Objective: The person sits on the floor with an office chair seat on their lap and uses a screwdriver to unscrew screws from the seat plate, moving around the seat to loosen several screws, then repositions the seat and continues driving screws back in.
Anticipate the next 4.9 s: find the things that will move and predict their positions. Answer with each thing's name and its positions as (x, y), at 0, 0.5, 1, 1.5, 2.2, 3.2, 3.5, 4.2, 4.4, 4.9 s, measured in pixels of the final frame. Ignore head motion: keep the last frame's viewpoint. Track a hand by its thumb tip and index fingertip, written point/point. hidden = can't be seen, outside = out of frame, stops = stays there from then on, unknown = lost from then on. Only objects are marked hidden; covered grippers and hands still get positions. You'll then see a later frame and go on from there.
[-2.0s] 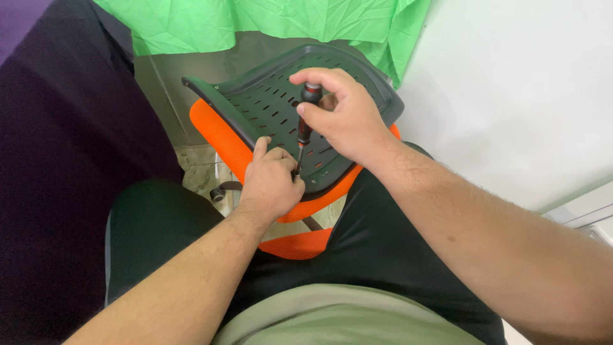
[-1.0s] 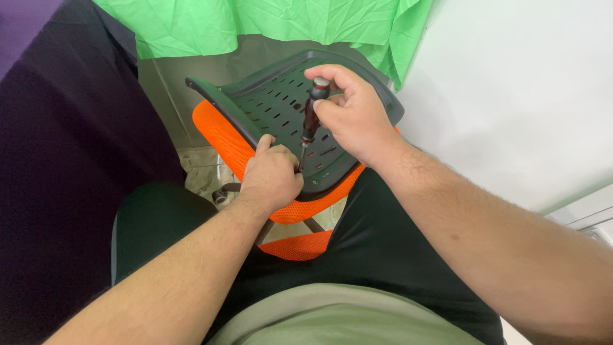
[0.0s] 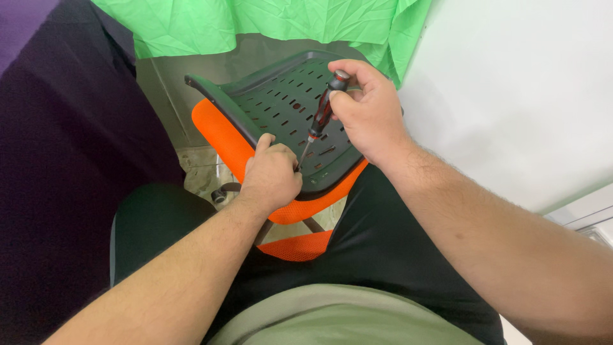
black and red screwdriver: (323, 113) (324, 114) (324, 115) (316, 118) (311, 124) (314, 126) (312, 122) (299, 120) stops
left hand: (293, 177)/(293, 171) (293, 175)/(297, 172) (292, 176)/(297, 171) (298, 177)/(298, 172) (317, 148)/(314, 143) (313, 141)/(321, 134) (310, 135)/(318, 129) (300, 127)/(308, 125) (296, 126)/(297, 121) (297, 124)/(302, 117)
right hand: (334, 94)/(330, 68) (336, 95)/(332, 69) (334, 96)/(330, 70) (324, 102)/(313, 69) (324, 91)/(307, 85) (319, 85)/(309, 88) (324, 83)/(306, 82) (317, 85)/(298, 77) (306, 87)/(300, 77) (305, 85)/(298, 82)

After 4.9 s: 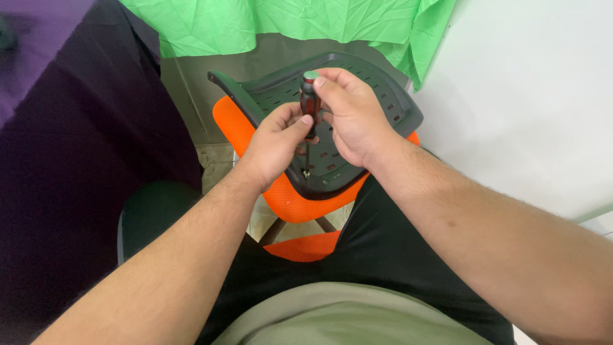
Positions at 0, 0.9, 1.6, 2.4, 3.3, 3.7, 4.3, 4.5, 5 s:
left hand: (308, 118)/(315, 113) (319, 124)/(313, 110) (314, 121)/(320, 118) (312, 127)/(318, 122) (314, 129)/(319, 122) (316, 131)/(311, 122) (316, 131)/(317, 123) (316, 135)/(313, 121) (315, 134)/(322, 128)
right hand: (318, 79)/(311, 75) (322, 74)/(315, 72) (329, 82)/(311, 78) (330, 88)/(311, 83) (327, 91)/(313, 85) (317, 89)/(315, 81) (320, 91)/(314, 83) (320, 89)/(314, 84) (324, 91)/(310, 88)

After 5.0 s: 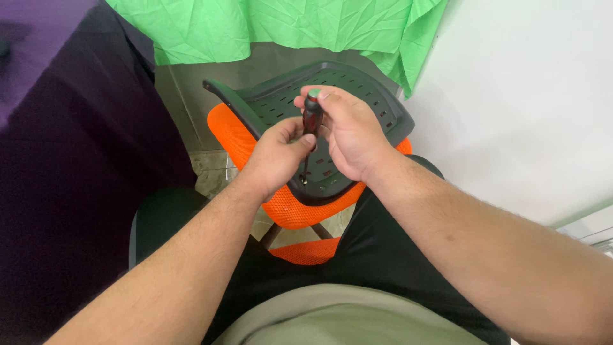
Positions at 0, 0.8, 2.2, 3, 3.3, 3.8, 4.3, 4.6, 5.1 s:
black and red screwdriver: (310, 127) (310, 127) (308, 123) (308, 127) (309, 129) (287, 134) (288, 133) (287, 134) (284, 141)
small metal screw: (304, 182) (303, 180) (302, 180) (301, 181) (303, 180) (303, 169) stops
left hand: (313, 137)/(319, 131) (311, 134)/(322, 128) (312, 133)/(314, 124) (308, 137)/(318, 133) (313, 146)/(315, 138) (303, 142)/(294, 130) (305, 141)/(293, 131) (305, 143)/(292, 135) (303, 149)/(294, 142)
right hand: (322, 95)/(307, 91) (328, 96)/(310, 92) (315, 104)/(305, 84) (314, 105)/(307, 97) (310, 106)/(312, 97) (338, 153)/(335, 146) (339, 170)/(335, 158) (345, 168)/(337, 163) (330, 170)/(327, 159)

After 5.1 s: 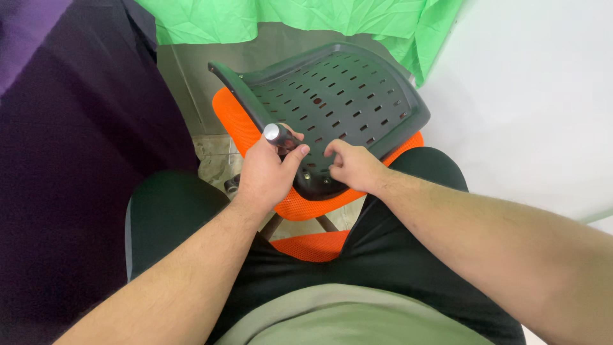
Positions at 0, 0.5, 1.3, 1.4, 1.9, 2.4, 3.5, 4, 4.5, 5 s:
black and red screwdriver: (287, 142) (279, 141) (275, 139) (275, 140) (279, 143) (280, 141) (339, 119) (338, 126) (337, 126) (324, 126)
left hand: (307, 150)/(297, 143) (294, 146)/(287, 136) (294, 145)/(286, 136) (294, 145)/(285, 136) (296, 148)/(286, 138) (298, 149)/(288, 138) (304, 186)/(294, 186) (302, 178)/(293, 186) (285, 179)/(291, 185) (310, 177)/(301, 172)
right hand: (334, 171)/(331, 159) (325, 175)/(322, 166) (326, 170)/(320, 164) (326, 170)/(321, 164) (321, 162)/(326, 164) (317, 166)/(330, 170) (344, 107)/(351, 84) (339, 117)/(358, 89) (339, 117)/(356, 92) (318, 124)/(335, 94)

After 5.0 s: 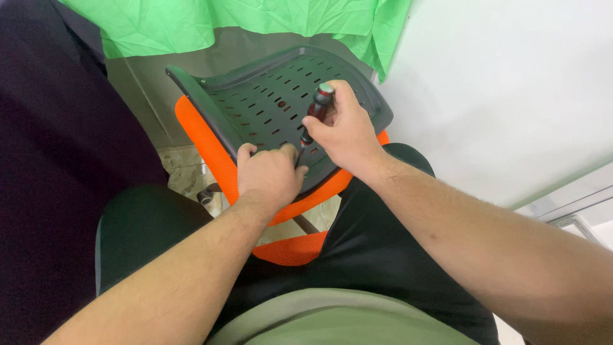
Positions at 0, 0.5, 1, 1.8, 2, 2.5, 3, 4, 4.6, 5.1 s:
black and red screwdriver: (312, 122) (310, 127) (308, 131) stops
left hand: (300, 172)/(291, 168) (300, 143)/(295, 138) (308, 151)/(297, 134) (309, 149)/(302, 140) (309, 151)/(302, 136) (300, 150)/(302, 140) (304, 154)/(305, 144) (304, 151)/(305, 138) (305, 151)/(305, 142) (306, 153)/(303, 144)
right hand: (307, 120)/(320, 91) (323, 105)/(308, 102) (308, 105)/(305, 103) (310, 107)/(306, 105) (311, 110)/(304, 106) (319, 108)/(300, 109) (312, 114)/(304, 105) (317, 106)/(300, 102) (318, 112)/(303, 106) (310, 107)/(305, 103)

